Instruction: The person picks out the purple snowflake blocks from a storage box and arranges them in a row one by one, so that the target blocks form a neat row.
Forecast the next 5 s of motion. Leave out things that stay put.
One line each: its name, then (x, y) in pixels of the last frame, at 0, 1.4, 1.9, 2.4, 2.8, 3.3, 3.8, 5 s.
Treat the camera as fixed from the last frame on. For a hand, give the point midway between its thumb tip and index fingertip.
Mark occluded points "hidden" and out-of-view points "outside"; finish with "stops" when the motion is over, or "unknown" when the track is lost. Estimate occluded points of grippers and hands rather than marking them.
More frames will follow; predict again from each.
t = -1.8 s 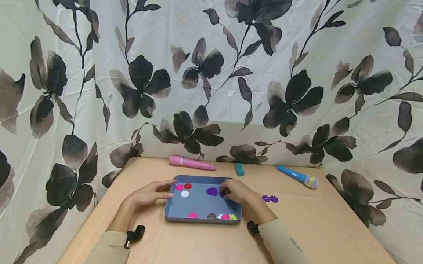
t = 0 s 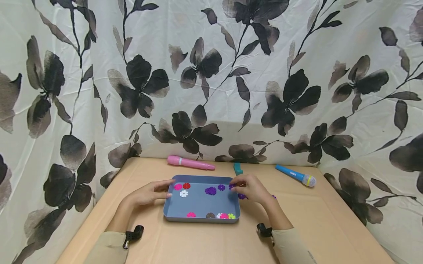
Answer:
purple snowflake block: (231, 187) (263, 183) (275, 188) (280, 194) (280, 196) stops
right hand: (230, 189) (264, 183) (276, 188) (282, 195) (281, 198) (280, 199) (274, 187) (230, 181)

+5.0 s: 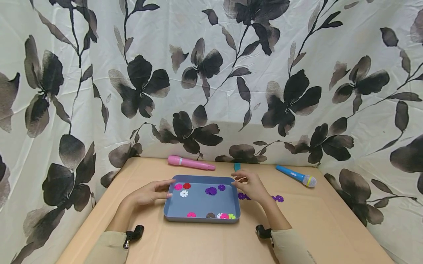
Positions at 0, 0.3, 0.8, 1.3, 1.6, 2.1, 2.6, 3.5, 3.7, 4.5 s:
purple snowflake block: (213, 192) (213, 192) (213, 192) (213, 192) (213, 192) (213, 193) (221, 188) (245, 180) (250, 180) (269, 182)
right hand: (231, 181) (222, 185) (216, 188) (210, 192) (210, 194) (210, 196) (218, 190) (245, 180) (250, 180) (270, 181)

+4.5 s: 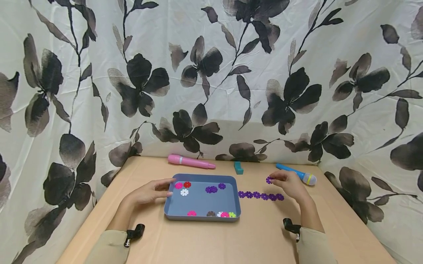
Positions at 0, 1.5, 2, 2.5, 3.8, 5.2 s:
purple snowflake block: (269, 180) (287, 196) stops
right hand: (270, 180) (289, 196) (289, 195) (276, 175) (224, 187) (218, 192)

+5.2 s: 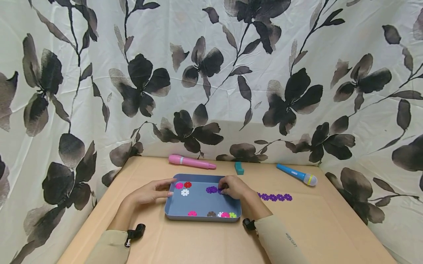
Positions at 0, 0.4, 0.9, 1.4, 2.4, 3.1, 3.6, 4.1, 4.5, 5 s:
purple snowflake block: (221, 188) (221, 189) (223, 191) (230, 187) (260, 178) (275, 180) (289, 187) (295, 195) stops
right hand: (219, 192) (219, 193) (220, 192) (227, 188) (260, 178) (277, 179) (291, 188) (297, 197) (297, 198) (295, 191)

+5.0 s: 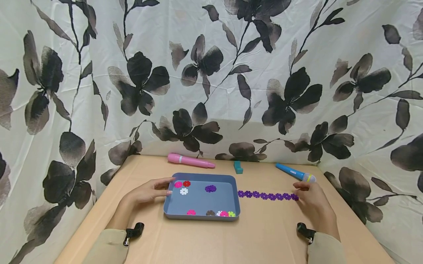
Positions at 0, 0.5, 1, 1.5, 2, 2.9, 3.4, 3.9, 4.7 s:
purple snowflake block: (213, 188) (213, 188) (213, 188) (213, 188) (213, 188) (213, 188) (212, 189) (213, 190) (226, 189)
right hand: (294, 190) (275, 178) (252, 176) (235, 180) (223, 186) (211, 189) (211, 190) (211, 192) (223, 189)

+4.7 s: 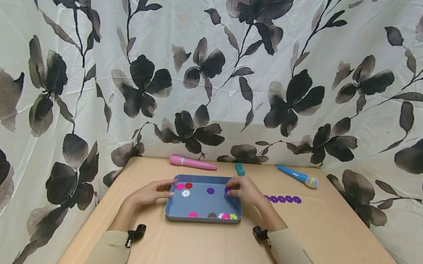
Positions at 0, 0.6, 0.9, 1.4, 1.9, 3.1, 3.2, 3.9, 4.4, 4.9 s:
purple snowflake block: (227, 191) (242, 183) (251, 180) (267, 177) (281, 180) (304, 197) (304, 198) stops
right hand: (225, 191) (241, 183) (251, 180) (267, 177) (282, 180) (307, 198) (307, 199) (301, 192) (281, 179) (260, 176)

